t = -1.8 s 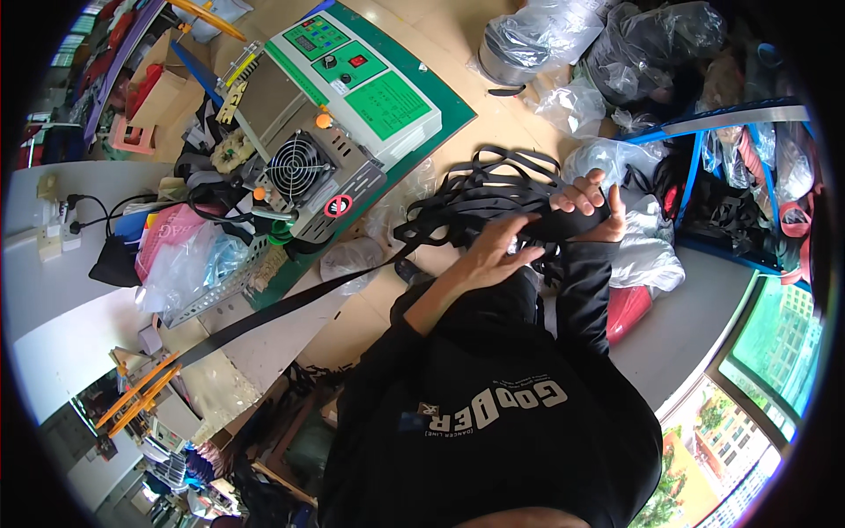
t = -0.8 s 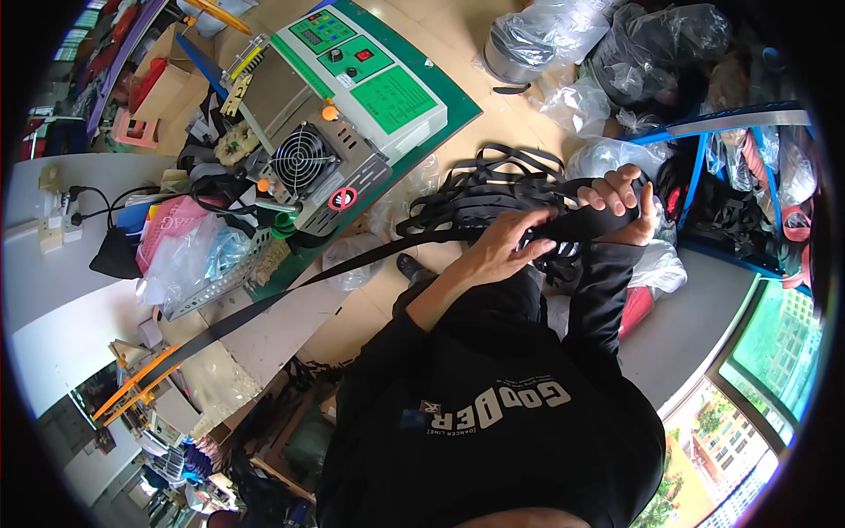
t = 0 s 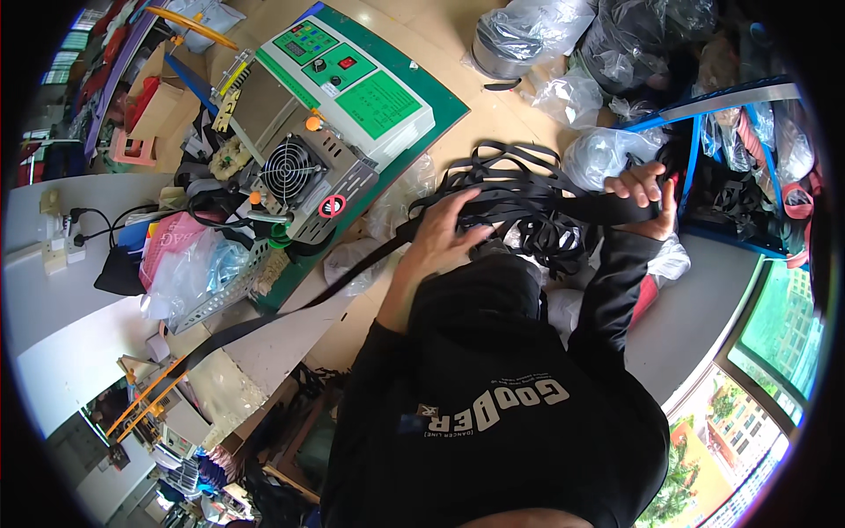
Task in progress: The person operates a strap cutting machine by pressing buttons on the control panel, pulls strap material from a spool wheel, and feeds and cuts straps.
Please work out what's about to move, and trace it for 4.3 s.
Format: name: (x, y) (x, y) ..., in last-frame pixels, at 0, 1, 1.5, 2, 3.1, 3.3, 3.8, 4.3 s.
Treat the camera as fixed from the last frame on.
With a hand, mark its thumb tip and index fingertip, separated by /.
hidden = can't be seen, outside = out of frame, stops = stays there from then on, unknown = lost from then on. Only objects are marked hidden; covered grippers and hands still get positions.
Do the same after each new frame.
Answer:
long black webbing strap: (508, 205) (512, 226) (510, 235) (502, 248) (510, 249) (508, 260) (541, 166) (549, 192)
left hand: (485, 226)/(476, 190) (471, 252)/(472, 238) (463, 248)/(449, 213) (382, 283)/(373, 280) (372, 278)/(368, 280) (411, 244)/(409, 240) (558, 171)/(563, 166) (573, 217)/(552, 200)
right hand: (674, 188)/(662, 170) (648, 173)/(634, 159) (678, 185)/(664, 161) (711, 203)/(701, 178) (676, 197)/(665, 183) (638, 190)/(626, 182) (534, 214)/(539, 215) (493, 222)/(490, 220)

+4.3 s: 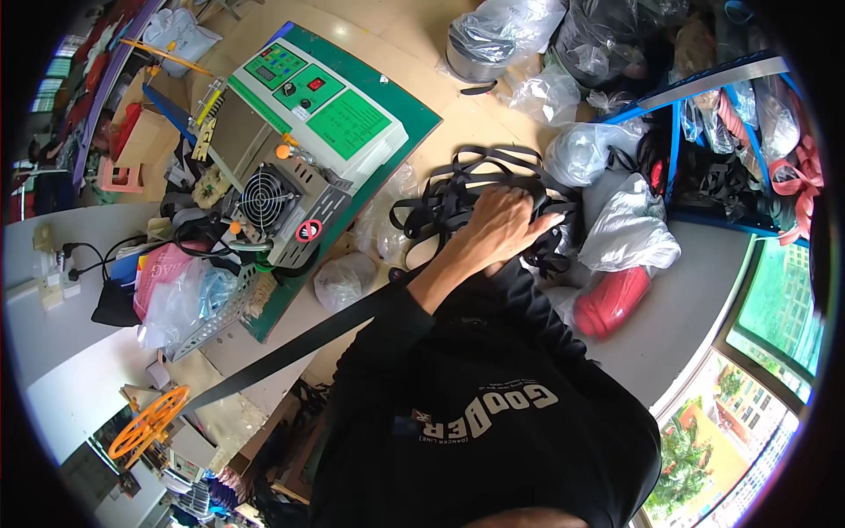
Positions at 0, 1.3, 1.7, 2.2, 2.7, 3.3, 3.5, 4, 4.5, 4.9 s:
long black webbing strap: (526, 195) (508, 273) (500, 267) (497, 260) (466, 260) (436, 270) (380, 289) (346, 269) (325, 276) (301, 313)
left hand: (549, 219)/(527, 204) (369, 318)/(366, 303) (379, 322)/(376, 307) (379, 319)/(376, 307) (378, 323)/(374, 310) (384, 322)/(380, 311) (401, 313)/(394, 302) (382, 345)/(372, 337) (330, 377)/(327, 380) (331, 388)/(323, 385)
right hand: (472, 230)/(469, 228) (657, 208)/(650, 209) (648, 203)/(637, 197) (642, 192)/(629, 183) (633, 180)/(619, 165) (624, 168)/(609, 156) (605, 154)/(592, 151) (539, 165)/(533, 167) (442, 262)/(444, 259) (397, 273)/(401, 272)

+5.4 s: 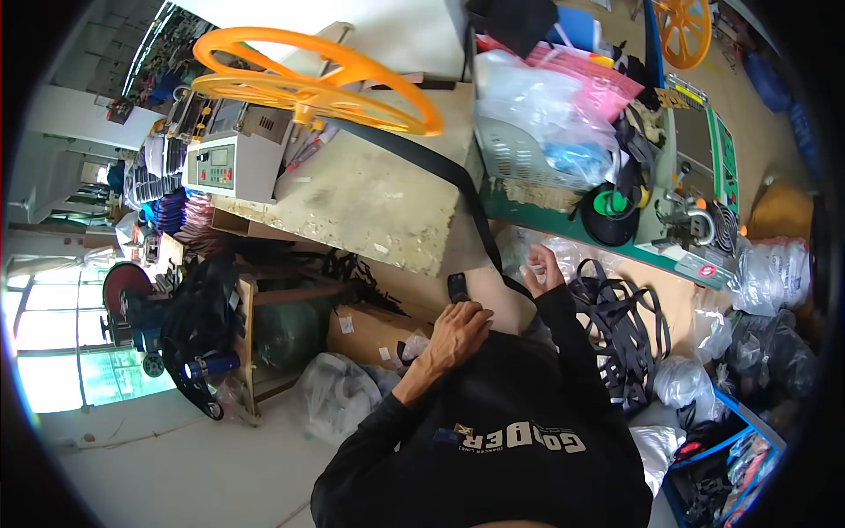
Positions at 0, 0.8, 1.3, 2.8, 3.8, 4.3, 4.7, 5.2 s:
long black webbing strap: (478, 214) (442, 160) (489, 185) (507, 210) (508, 226) (498, 224) (482, 204) (478, 184)
left hand: (487, 324)/(489, 313) (390, 235)/(387, 219) (387, 235)/(386, 222) stops
right hand: (523, 271)/(534, 246) (452, 185)/(462, 159) (521, 209)/(530, 183) (476, 188)/(484, 170) (605, 297)/(611, 287) (576, 303)/(592, 295) (511, 221)/(526, 203) (484, 202)/(492, 171)

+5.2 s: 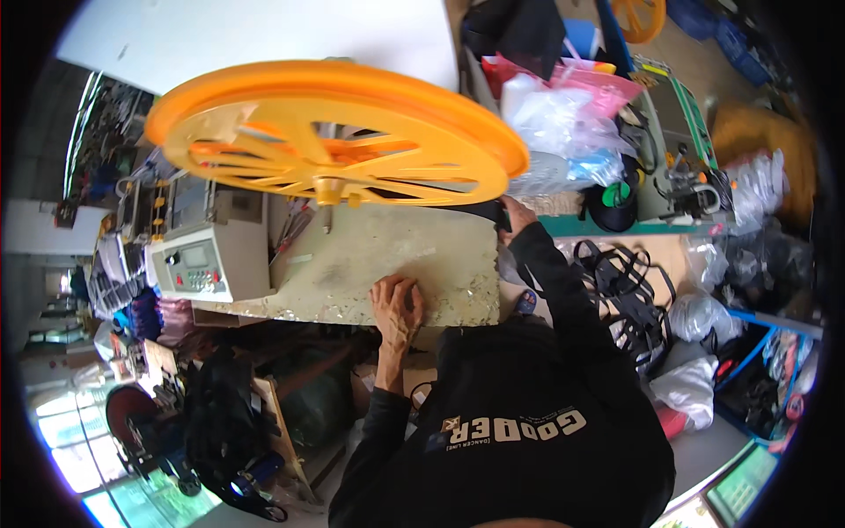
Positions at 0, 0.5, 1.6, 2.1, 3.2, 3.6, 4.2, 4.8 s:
long black webbing strap: (488, 211) (494, 199) (495, 192) (504, 197) (522, 218) (488, 208) (501, 214) (529, 252)
right hand: (501, 228)/(502, 195) (514, 220)/(514, 191) (513, 216)/(525, 192) (524, 222)/(529, 202) (550, 245)/(554, 242) (505, 232)/(512, 205) (657, 274)/(664, 261) (696, 310)/(704, 292)

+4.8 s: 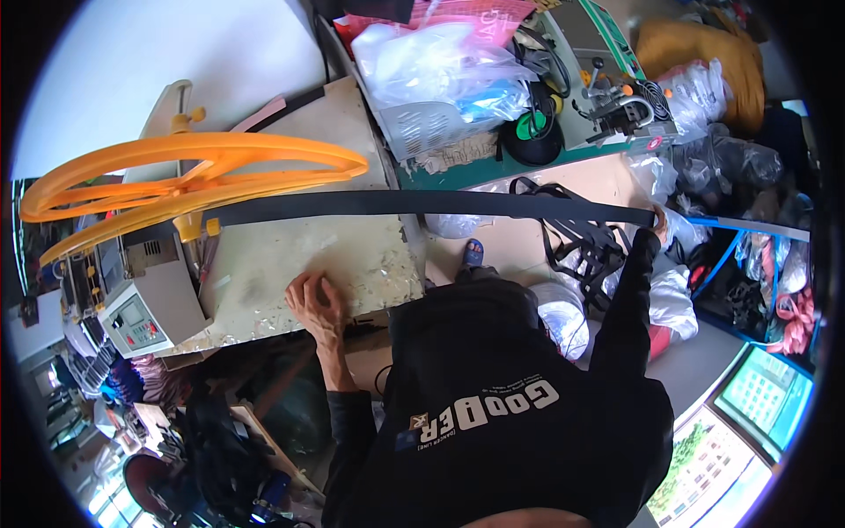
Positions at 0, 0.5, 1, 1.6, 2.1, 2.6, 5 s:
long black webbing strap: (456, 203) (455, 199) (440, 180) (374, 161) (393, 155) stops
left hand: (326, 282)/(322, 274) (328, 280)/(323, 272) (330, 279)/(323, 272) (336, 272)/(327, 267) stops
right hand: (650, 223)/(656, 204) (675, 236)/(680, 225) (558, 189)/(558, 182) (417, 192)/(405, 145) (413, 185)/(417, 139) (413, 178)/(419, 142) (417, 174)/(419, 144)

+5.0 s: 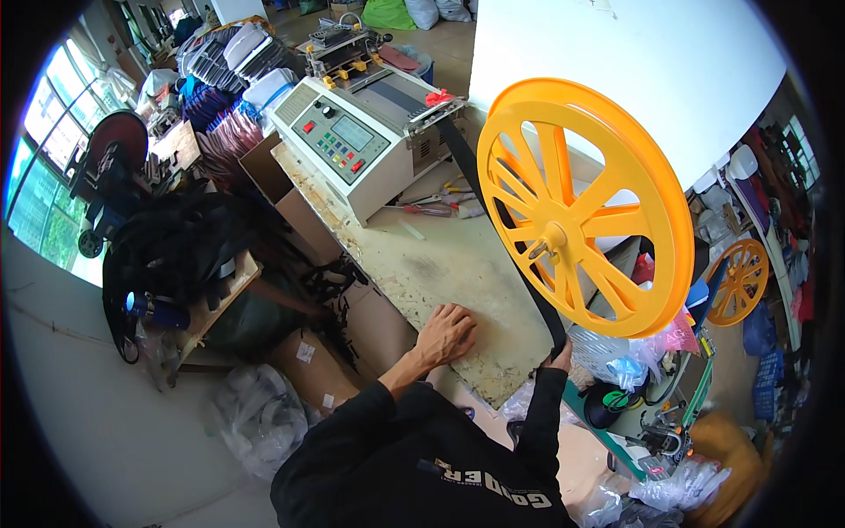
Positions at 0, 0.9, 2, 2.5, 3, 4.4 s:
long black webbing strap: (552, 321) (552, 317) (551, 326) (561, 333) (556, 333) (564, 367)
right hand: (547, 347)/(566, 335) (551, 350)/(567, 337) (551, 357)/(561, 354) (585, 386)/(599, 371) (572, 396)/(585, 383) (570, 404)/(586, 395)

